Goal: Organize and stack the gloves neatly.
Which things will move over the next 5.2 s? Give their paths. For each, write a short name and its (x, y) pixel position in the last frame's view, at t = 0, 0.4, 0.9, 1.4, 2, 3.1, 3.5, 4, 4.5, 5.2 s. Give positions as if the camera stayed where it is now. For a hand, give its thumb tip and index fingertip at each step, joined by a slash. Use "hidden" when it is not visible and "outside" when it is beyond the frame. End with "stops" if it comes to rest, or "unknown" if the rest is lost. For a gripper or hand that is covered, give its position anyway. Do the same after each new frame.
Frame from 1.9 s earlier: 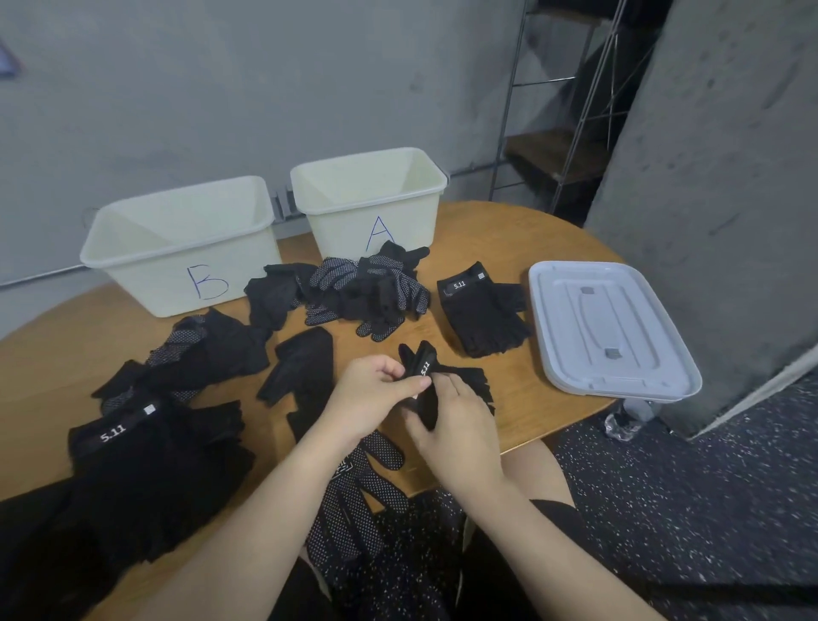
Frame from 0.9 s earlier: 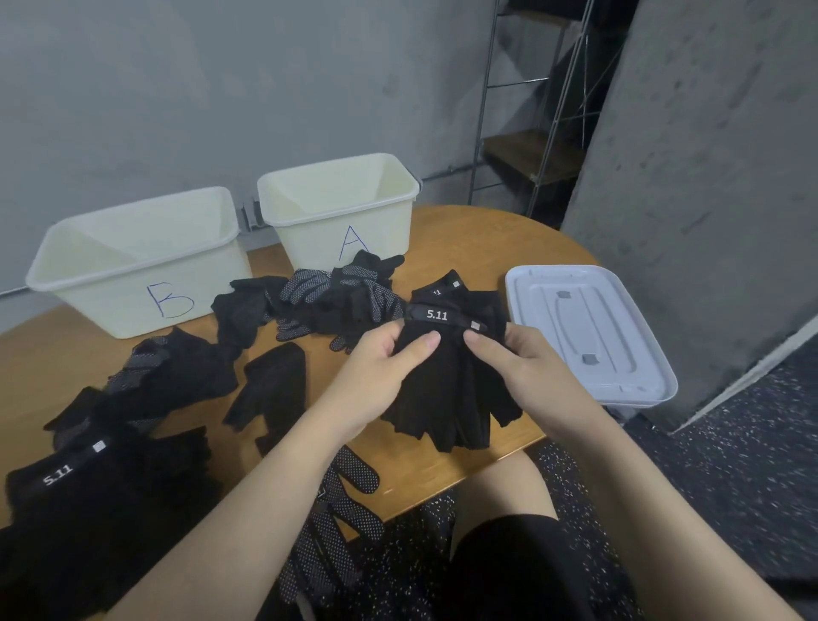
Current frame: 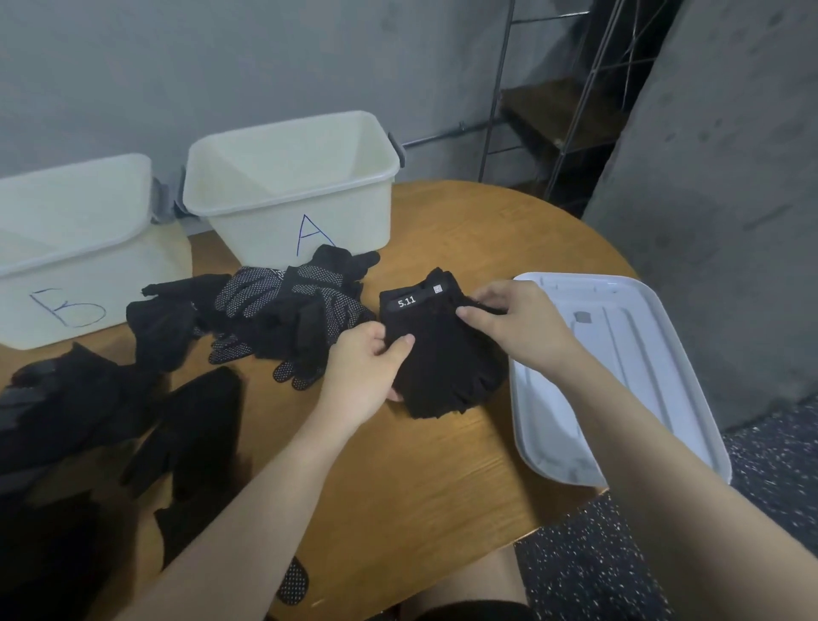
plain black fingerless glove: (194, 429) (194, 429) (194, 429) (194, 429) (194, 429) (250, 403) (263, 473) (303, 503) (348, 494) (378, 456)
black dotted full-finger glove: (211, 525) (211, 525) (211, 525) (211, 525) outside (208, 556) stops
left hand: (408, 337)/(395, 360) (401, 327)/(385, 296) (448, 381)/(421, 300) (447, 383)/(417, 301) (198, 566)/(175, 490) (170, 592)/(188, 498) (146, 503)/(221, 490) (233, 489)/(266, 485) (299, 499)/(304, 475) (340, 490)/(342, 421)
right hand: (460, 306)/(463, 306) (473, 304)/(474, 287) (440, 365)/(436, 301) (440, 364)/(434, 305) (264, 439)/(259, 409) (255, 386)/(255, 391) (268, 475)/(267, 481) (297, 529)/(305, 505) (371, 494)/(366, 509) (395, 473)/(394, 442)

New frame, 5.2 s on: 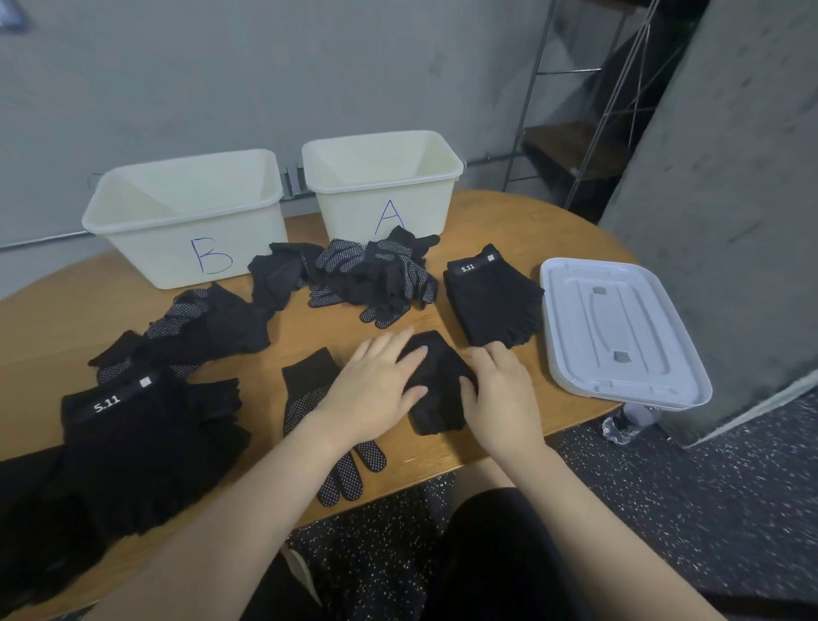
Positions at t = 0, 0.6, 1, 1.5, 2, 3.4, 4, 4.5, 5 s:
black dotted full-finger glove: (397, 277) (397, 277) (397, 277) (398, 274) (374, 285) (342, 435) (320, 426) (320, 446) (331, 421)
left hand: (425, 383)/(425, 339) (421, 385)/(423, 343) (413, 357)/(418, 340) (382, 285)/(378, 300) (355, 248)/(343, 277) (282, 428)/(285, 438) (303, 399)/(305, 373) (277, 412)/(297, 415) (294, 399)/(281, 385)
right hand: (464, 377)/(462, 356) (455, 396)/(457, 359) (461, 394)/(454, 361) (460, 392)/(459, 358) (437, 396)/(448, 350) (348, 395)/(345, 422) (339, 380)/(317, 396) (326, 412)/(330, 421) (336, 379)/(339, 389)

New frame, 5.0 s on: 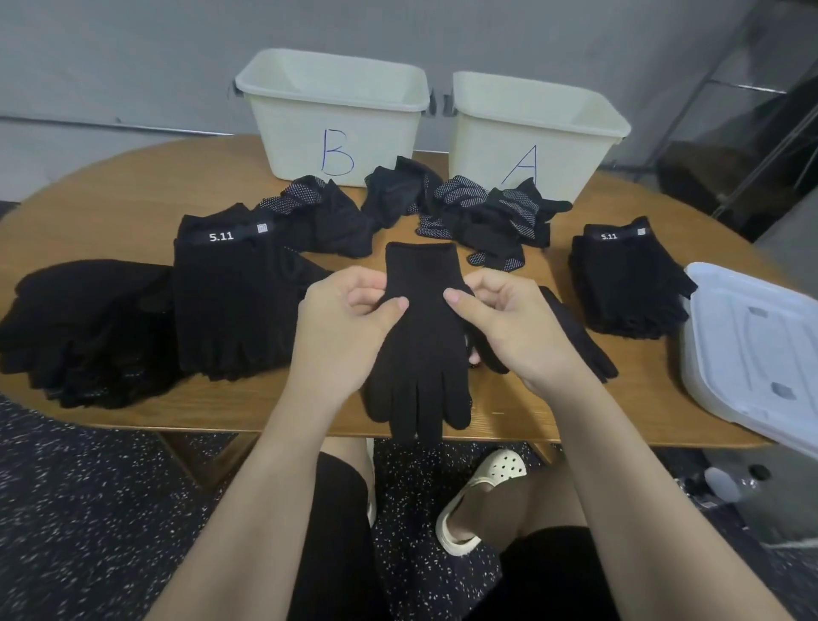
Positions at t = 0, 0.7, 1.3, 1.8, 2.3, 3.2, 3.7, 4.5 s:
black dotted full-finger glove: (423, 343) (418, 345) (421, 353) (415, 355) (415, 355) (415, 355) (401, 357) (403, 354)
left hand: (403, 297)/(390, 281) (397, 294)/(383, 270) (403, 319)/(413, 289) (435, 334)/(394, 273) (396, 361)/(398, 318) (422, 307)/(425, 279) (429, 306)/(411, 298) (432, 307)/(416, 298)
right hand: (452, 292)/(450, 307) (441, 299)/(439, 308) (441, 309)/(440, 303) (443, 309)/(438, 301) (423, 355)/(417, 316) (448, 409)/(446, 323) (398, 385)/(392, 323) (429, 397)/(426, 338)

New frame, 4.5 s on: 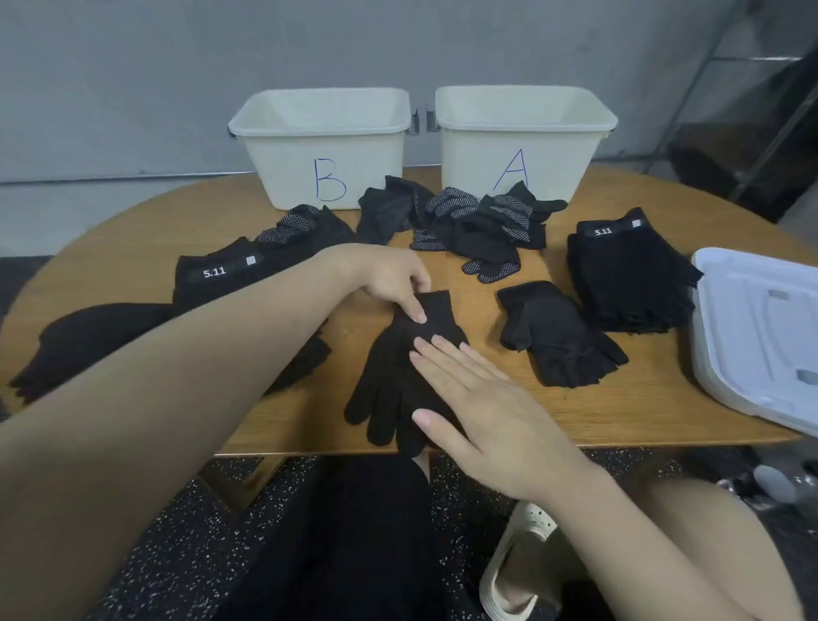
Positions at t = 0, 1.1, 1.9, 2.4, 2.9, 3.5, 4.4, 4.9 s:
black dotted full-finger glove: hidden (431, 378) (426, 382) (428, 385) (403, 396) (53, 367) (120, 345) (129, 364)
black dotted full-finger glove: (403, 369) (434, 368) (426, 376) (428, 381) (403, 392) (54, 364) (121, 341) (130, 360)
left hand: (427, 320)/(410, 312) (421, 365)/(428, 345) (409, 376)/(420, 330) (412, 343)/(412, 319) (398, 360)/(385, 359) outside (28, 317)/(36, 330) outside/(9, 289)
right hand: (418, 410)/(415, 351) (450, 404)/(445, 365) (442, 373)/(439, 325) (454, 362)/(459, 340) (423, 364)/(438, 371) (22, 326)/(41, 310) (91, 313)/(109, 323) (55, 300)/(76, 282)

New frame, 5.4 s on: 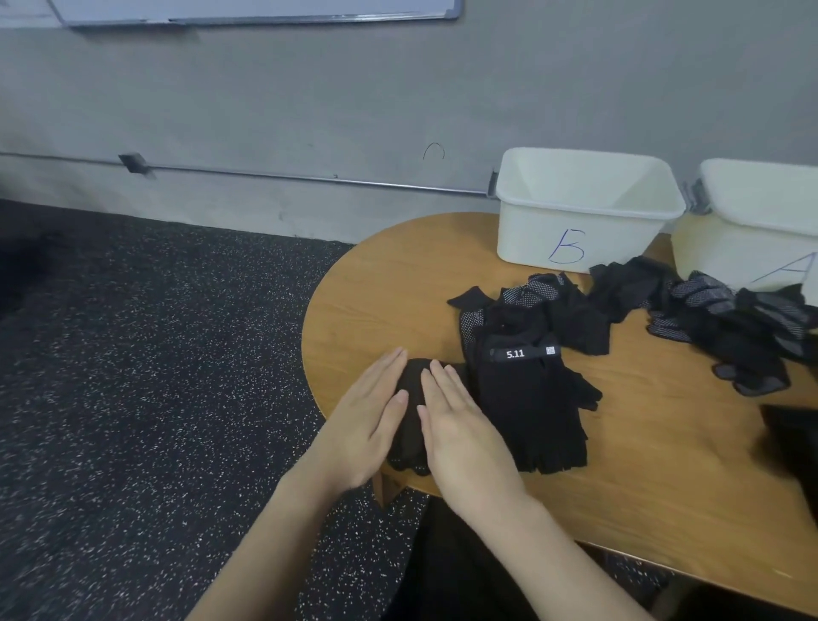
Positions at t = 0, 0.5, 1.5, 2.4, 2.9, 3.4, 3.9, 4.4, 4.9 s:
plain black fingerless glove: (580, 320) (580, 320) (588, 322) (780, 364) (765, 393) outside outside outside outside
black fingerless 5.11 glove: hidden hidden hidden (778, 395) (725, 436) (698, 454) (674, 509) (693, 528) (693, 528)
left hand: (401, 393)/(403, 353) (525, 291)/(529, 278) (577, 316)/(579, 301) (807, 314)/(798, 310) (782, 344)/(740, 345) (811, 291)/(780, 299) outside/(805, 382) outside outside
right hand: (422, 403)/(428, 372) (628, 354)/(624, 327) (610, 336)/(610, 334) outside (799, 417)/(786, 395) (787, 466)/(787, 454) (773, 569)/(759, 523) outside outside

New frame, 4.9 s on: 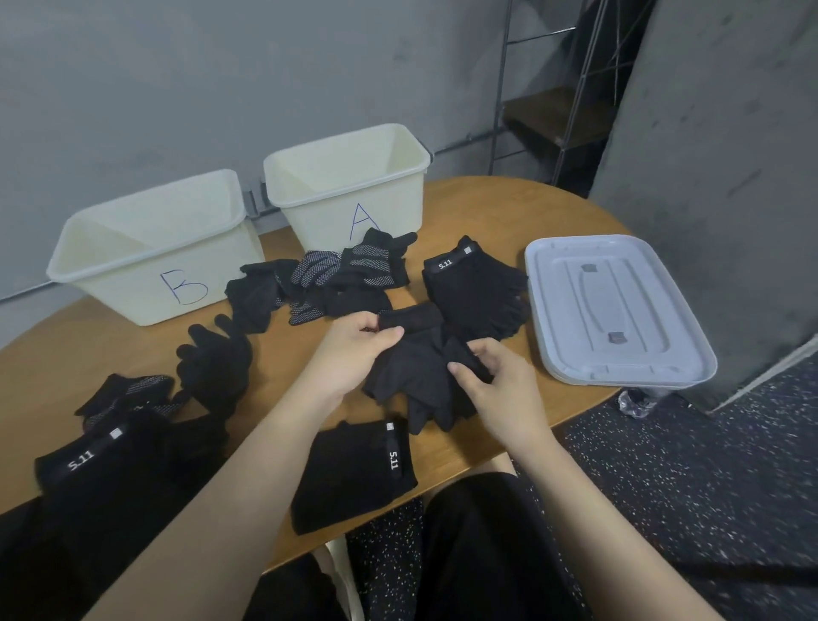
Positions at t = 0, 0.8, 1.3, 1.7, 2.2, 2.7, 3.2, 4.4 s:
plain black fingerless glove: (423, 365) (410, 344) (380, 384) stops
black fingerless 5.11 glove: (354, 471) (354, 471) (354, 471) (360, 480) (364, 480) (378, 459) (397, 446) (424, 373)
left hand: (400, 328)/(399, 342) (392, 351)/(386, 319) (394, 385)/(405, 348) (358, 436)/(349, 417) (349, 467)/(336, 462) (362, 449)/(370, 416) (375, 415)/(376, 425) (393, 334)/(387, 344)
right hand: (452, 364)/(454, 356) (426, 393)/(420, 358) (421, 406)/(425, 370) (421, 419)/(421, 393) (380, 475)/(404, 455) (385, 433)/(384, 427) (418, 413)/(405, 402) (457, 372)/(457, 383)

